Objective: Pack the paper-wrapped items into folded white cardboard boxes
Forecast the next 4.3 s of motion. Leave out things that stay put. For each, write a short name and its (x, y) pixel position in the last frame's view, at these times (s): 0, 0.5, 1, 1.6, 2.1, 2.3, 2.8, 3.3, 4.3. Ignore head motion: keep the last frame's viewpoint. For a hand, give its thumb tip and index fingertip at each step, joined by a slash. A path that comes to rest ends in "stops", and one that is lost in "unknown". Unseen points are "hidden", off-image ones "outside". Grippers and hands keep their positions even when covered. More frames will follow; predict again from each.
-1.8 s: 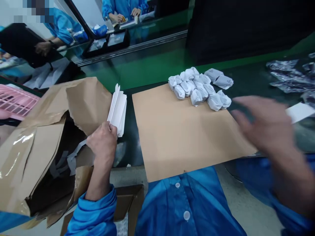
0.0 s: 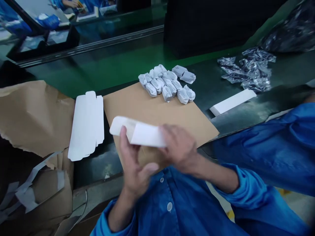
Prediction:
white cardboard box: (147, 134) (145, 157) (150, 160) (155, 156) (143, 151) (141, 151) (140, 150) (137, 151) (133, 152)
paper-wrapped item: (183, 96) (183, 96) (183, 96) (183, 96) (183, 96) (184, 94) (185, 104) (173, 148) (164, 144)
left hand: (144, 154)/(113, 127) (154, 151)/(144, 140) (160, 151)/(137, 126) (160, 152)/(149, 127) (131, 130)/(125, 126) (129, 128)/(120, 128) (155, 157)/(159, 143) (154, 156)/(168, 157) (156, 155)/(164, 154)
right hand: (159, 147)/(157, 126) (159, 114)/(153, 120) (148, 143)/(147, 141) (156, 148)/(151, 145) (168, 114)/(167, 105) (184, 99)/(186, 96) (185, 110)/(184, 103) (178, 150)/(173, 139) (172, 147)/(166, 141)

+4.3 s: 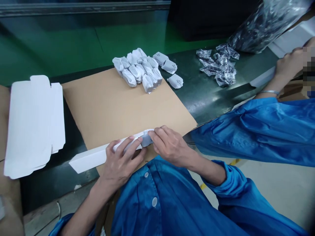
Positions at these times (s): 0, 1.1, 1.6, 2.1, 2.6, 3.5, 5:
white cardboard box: (109, 153) hidden (196, 95) stops
white cardboard box: (32, 126) (16, 121) (117, 134) (133, 143) (136, 144) (112, 160) (124, 169)
left hand: (137, 152)/(146, 149) (40, 147)/(36, 132) (115, 182)/(65, 156) (104, 148)/(107, 137) (116, 146)/(118, 141) (127, 144)/(103, 123) (134, 144)/(118, 122)

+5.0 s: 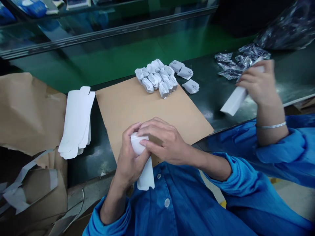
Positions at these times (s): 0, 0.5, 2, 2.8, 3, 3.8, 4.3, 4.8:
white cardboard box: (143, 161) (131, 137) (134, 145) (133, 147) (130, 149) (211, 115) (299, 78) (299, 78)
white cardboard box: (77, 122) (77, 122) (77, 122) (77, 122) (77, 122) (72, 116) (143, 128) (155, 147)
paper-wrapped item: (190, 87) (190, 87) (171, 128) (161, 133) hidden hidden hidden hidden
left hand: (150, 143)/(138, 123) (114, 120)/(110, 116) (143, 144)/(160, 139) (145, 148)/(160, 140) (146, 146)/(158, 134) (77, 133)/(78, 130) (137, 163)/(113, 145) (135, 150)/(139, 143)
right hand: (141, 142)/(135, 140) (144, 155)/(142, 127) (175, 127)/(173, 115) (164, 139)/(161, 125) (159, 144)/(154, 128) unknown

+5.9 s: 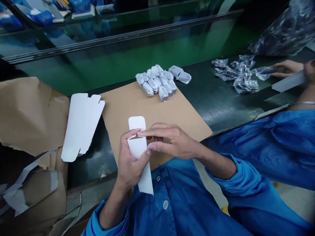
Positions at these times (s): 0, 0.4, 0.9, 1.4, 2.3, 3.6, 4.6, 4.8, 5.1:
white cardboard box: (140, 155) (147, 162) (145, 159) (146, 151) (129, 146) (129, 146) (135, 134) (200, 104) (285, 79)
white cardboard box: (82, 127) (82, 127) (82, 127) (82, 127) (82, 127) (82, 127) (82, 127) (78, 118) (120, 110)
paper-wrapped item: (163, 93) (163, 93) (163, 93) (163, 93) (153, 111) (157, 141) hidden hidden hidden
left hand: (149, 145)/(138, 132) (153, 147)/(144, 136) (152, 146)/(138, 129) (138, 133)/(132, 126) (144, 146)/(143, 130) (146, 148)/(156, 147) (140, 140)/(143, 130) (98, 132)/(86, 120) (115, 140)/(109, 126)
right hand: (148, 141)/(139, 132) (143, 130)/(147, 130) (143, 140)/(139, 138) (153, 112)/(152, 106) (155, 114)/(154, 108) (162, 144)/(154, 138) (162, 123)/(163, 108) (210, 87)/(211, 80) (163, 121)/(160, 106)

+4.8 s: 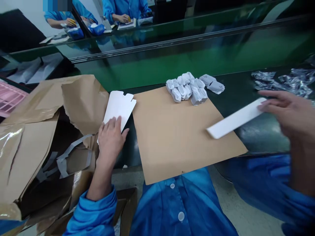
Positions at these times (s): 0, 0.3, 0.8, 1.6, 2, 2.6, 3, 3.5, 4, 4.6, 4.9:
white cardboard box: (237, 119) outside stops
white cardboard box: (117, 113) (153, 112) (174, 145) (182, 132) (167, 152) (178, 163) (180, 162) (183, 164) (155, 149) (153, 150) (154, 146)
paper-wrapped item: (196, 96) (196, 96) (196, 96) (196, 96) (196, 96) (196, 96) (196, 96) (196, 96) (193, 101) (189, 117) (188, 118)
left hand: (130, 127)/(123, 115) (144, 137)/(144, 125) (156, 138)/(155, 134) (158, 140)/(155, 126) (176, 145)/(161, 126) (179, 153)/(169, 137) (181, 155)/(167, 127) (180, 152)/(168, 131) (151, 125)/(141, 123) (151, 155)/(160, 144) (168, 153)/(171, 137)
right hand: (252, 102)/(253, 95) (196, 130)/(192, 114) (184, 156)/(180, 132) (192, 143)/(190, 128) (178, 157)/(173, 132) (176, 140)/(175, 133) (177, 143)/(173, 142) (175, 149)/(168, 147) (193, 105)/(188, 101) (193, 125)/(191, 118) (194, 122)/(191, 116)

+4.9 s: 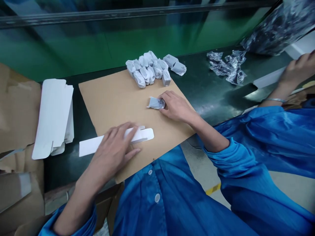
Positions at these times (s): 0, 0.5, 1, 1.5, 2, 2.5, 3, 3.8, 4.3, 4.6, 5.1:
white cardboard box: (116, 142) (118, 140) (114, 142) (110, 143) (196, 95) (225, 102) stops
white cardboard box: (53, 118) (53, 118) (53, 118) (53, 118) (50, 108) (126, 119) (145, 143) (119, 140) (129, 156) (135, 153) (135, 157)
paper-wrapped item: (157, 103) (151, 136) (144, 137) hidden hidden hidden hidden hidden hidden hidden hidden
left hand: (138, 144)/(139, 127) (138, 146)/(141, 150) (139, 146)/(143, 148) (143, 142)/(148, 137) (53, 132)/(54, 124) (138, 158)/(122, 144) (124, 146)/(125, 138) (136, 138)/(106, 121) (139, 145)/(124, 125) (143, 146)/(135, 133) (144, 144)/(114, 121)
right hand: (161, 106)/(158, 100) (159, 140)/(149, 135) (151, 137)/(143, 130) (142, 137)/(135, 122) (197, 89)/(196, 79) (127, 130)/(124, 127) (149, 148)/(140, 129) (139, 155)/(133, 133) (135, 146)/(127, 134) (138, 110)/(142, 123) (136, 131)/(133, 128)

